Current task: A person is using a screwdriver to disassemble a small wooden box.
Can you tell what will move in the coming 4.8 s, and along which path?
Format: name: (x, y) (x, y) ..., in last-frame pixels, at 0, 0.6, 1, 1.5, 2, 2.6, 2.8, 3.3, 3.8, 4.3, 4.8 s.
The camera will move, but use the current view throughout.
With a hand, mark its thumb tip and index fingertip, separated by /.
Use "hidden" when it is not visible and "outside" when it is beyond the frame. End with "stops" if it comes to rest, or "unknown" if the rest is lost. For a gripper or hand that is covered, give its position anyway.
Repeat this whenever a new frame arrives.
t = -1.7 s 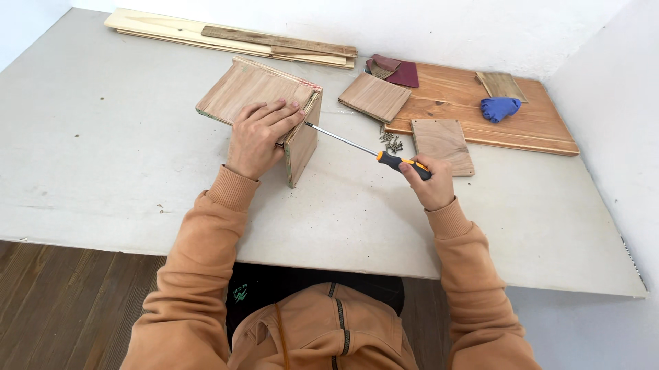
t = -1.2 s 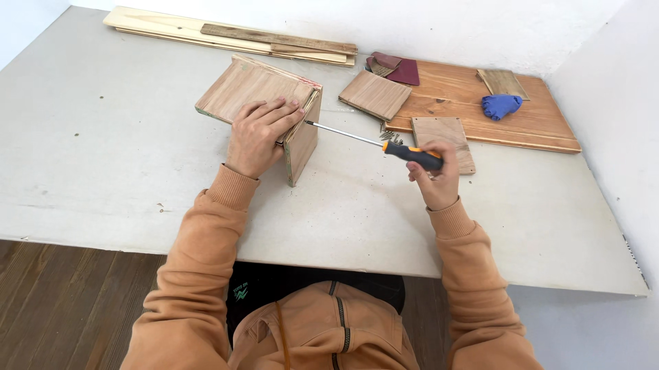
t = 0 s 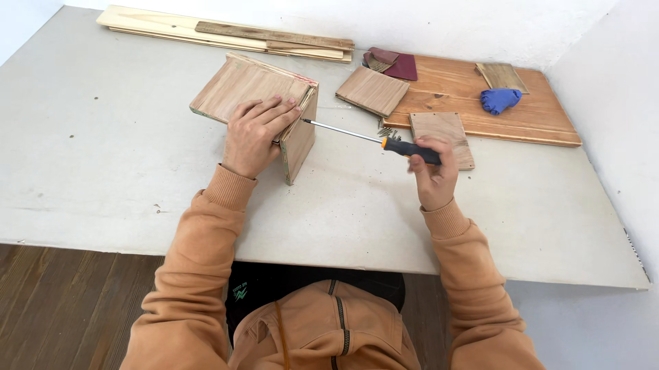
black and orange screwdriver: (383, 143) (384, 142) (385, 143) (385, 143) (386, 143) (386, 142) (386, 140) (413, 128) (426, 123) (440, 116) (445, 115)
plywood panel with corner holes: (301, 138) (301, 138) (300, 138) (300, 139) (302, 141) (301, 140) (300, 141) (303, 142) (309, 139) (335, 143) (343, 176)
plywood panel with green edge: (246, 96) (245, 95) (245, 95) (245, 95) (246, 96) (246, 96) (246, 96) (244, 115) (233, 157) (239, 157) (239, 157)
plywood panel with red-marked edge: (273, 69) (272, 68) (272, 69) (272, 69) (272, 71) (272, 69) (271, 69) (265, 83) (243, 116) (253, 121) (253, 121)
left hand: (279, 127)/(301, 110) (280, 126)/(300, 110) (278, 126)/(301, 110) (281, 127)/(303, 112) (297, 131)/(304, 126) (289, 136)/(306, 125) (285, 136)/(304, 125) (295, 164)/(310, 131) (298, 141)/(312, 129) (321, 131)/(332, 112) (324, 153)/(332, 151)
right hand: (415, 153)/(420, 142) (413, 154)/(430, 145) (411, 157)/(425, 141) (414, 154)/(425, 140) (411, 155)/(428, 140) (417, 151)/(430, 138) (416, 152)/(431, 140) (437, 147)/(449, 136) (447, 143)/(460, 131) (460, 140)/(475, 126) (465, 138)/(482, 127)

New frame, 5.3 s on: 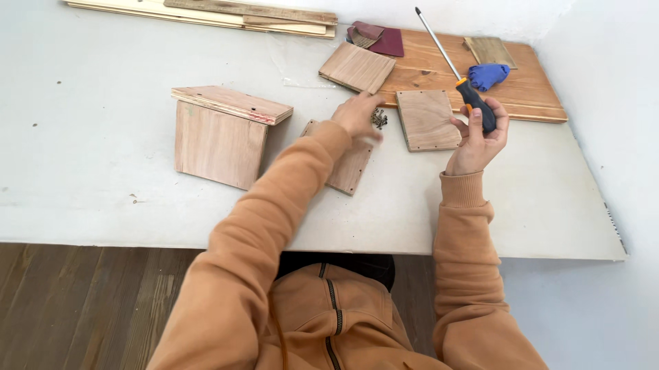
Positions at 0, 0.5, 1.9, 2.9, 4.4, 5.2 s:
black and orange screwdriver: (460, 80) (481, 78) (493, 76) (371, 111) (365, 116) (364, 118)
plywood panel with corner holes: (345, 164) (336, 159) (429, 108) stops
plywood panel with green edge: (220, 144) (220, 144) (231, 135) (234, 109) (228, 106) (230, 107)
plywood panel with red-marked edge: (233, 104) (233, 104) (245, 92) (286, 76) (288, 80) (288, 81)
left hand: (381, 138)/(386, 103) (331, 196)/(368, 141) (191, 66)/(175, 110) (296, 106)/(267, 84) (281, 105)/(265, 87) (280, 106)/(264, 87)
right hand: (478, 106)/(490, 100) (498, 107)/(509, 101) (519, 105)/(521, 103) (407, 108)/(407, 108) (393, 128)/(419, 106) (402, 118)/(418, 95)

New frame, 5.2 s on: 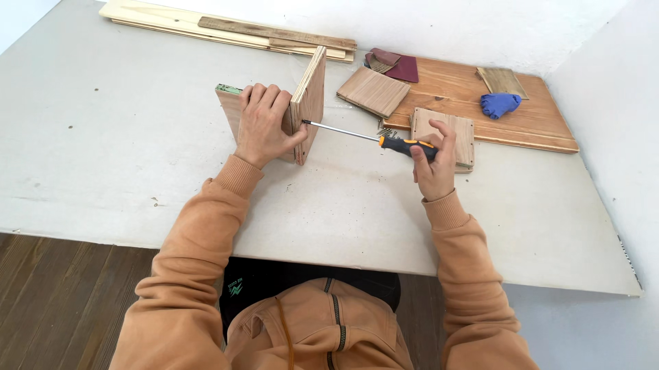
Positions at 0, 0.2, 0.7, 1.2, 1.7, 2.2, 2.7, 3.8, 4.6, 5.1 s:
black and orange screwdriver: (380, 141) (383, 138) (382, 138) (384, 136) (386, 136) (417, 126) (439, 118) (378, 155) (371, 158) (367, 162)
left hand: (301, 126)/(288, 107) (301, 125)/(289, 106) (300, 125)/(288, 106) (302, 122)/(305, 103) (304, 122)/(303, 119) (306, 124)/(310, 119) (326, 120)/(322, 125) (320, 124)/(288, 107) (306, 111)/(285, 110) (300, 109)/(280, 112)
right hand: (417, 143)/(433, 123) (406, 149)/(433, 124) (407, 150)/(429, 128) (412, 146)/(429, 125) (414, 145)/(430, 129) (454, 136)/(456, 126) (474, 129)/(478, 121) (408, 149)/(407, 150) (395, 155)/(398, 155) (388, 166)/(405, 152)

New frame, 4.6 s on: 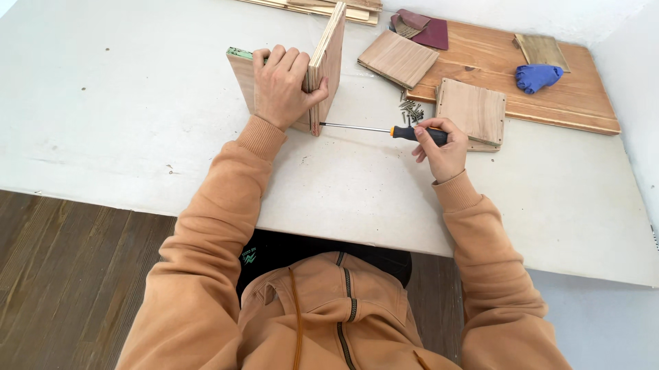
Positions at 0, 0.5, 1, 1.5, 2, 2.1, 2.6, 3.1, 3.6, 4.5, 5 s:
black and orange screwdriver: (391, 131) (387, 134) (385, 131) (385, 136) (383, 137) (383, 136) (384, 138) (386, 133) (385, 133) (380, 133) (378, 155)
right hand: (417, 127)/(420, 128) (409, 140)/(429, 125) (412, 140)/(430, 124) (403, 144)/(405, 137) (403, 144)/(411, 161) (399, 152)/(412, 142) (400, 149)/(408, 137) (408, 138)/(420, 124) (421, 126)/(420, 121) (400, 145)/(410, 130) (388, 164)/(389, 153)

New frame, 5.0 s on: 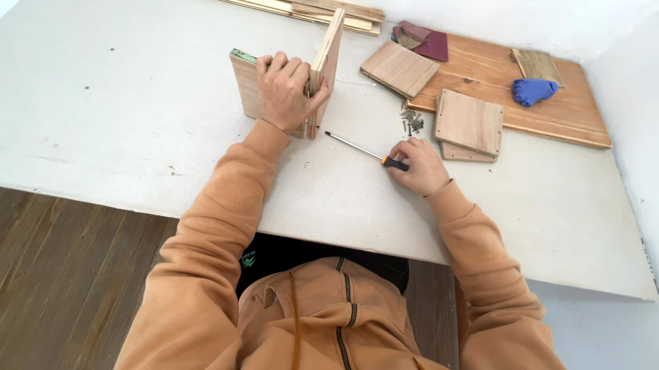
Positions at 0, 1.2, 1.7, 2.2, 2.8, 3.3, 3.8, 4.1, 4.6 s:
plywood panel with green edge: (268, 95) (268, 89) (270, 95) (256, 42) (287, 50) (464, 93) (485, 88) (449, 75) (379, 44)
plywood panel with red-marked edge: (326, 71) (327, 69) (330, 76) (315, 37) (301, 63) stops
small dark screw: hidden (383, 119) (400, 119) stops
left hand: (325, 76)/(303, 84) (322, 74)/(302, 82) (326, 77)/(306, 87) (313, 61)/(316, 52) (376, 86)/(344, 69) (420, 98)/(441, 84) (386, 160)/(381, 143) (383, 173)/(382, 161) (351, 86)/(349, 88)
right hand: (390, 169)/(392, 158) (397, 122)/(391, 121) (317, 140)/(333, 101) (350, 162)/(351, 140) (357, 153)/(364, 127) (478, 103)/(502, 98) (503, 116)/(502, 106) (470, 93)/(472, 84) (386, 74)/(400, 48)

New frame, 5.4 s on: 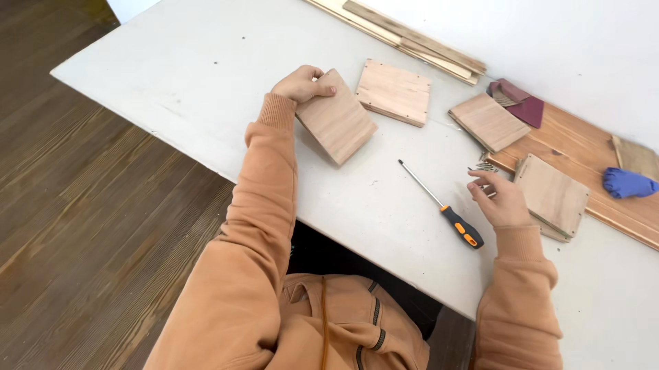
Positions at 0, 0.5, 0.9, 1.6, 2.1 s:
black and orange screwdriver: (443, 208) (443, 208) (449, 191) (507, 190) (594, 252)
plywood panel with green edge: (336, 117) (325, 110) (312, 106) stops
left hand: (336, 90)/(327, 84) (320, 80)/(302, 69) (393, 110)/(387, 104) (408, 147)/(407, 148) (407, 150)/(410, 150)
right hand: (472, 185)/(469, 175) (438, 212)/(441, 188) (437, 196)/(438, 191) (485, 178)/(488, 174) (584, 259)/(590, 254)

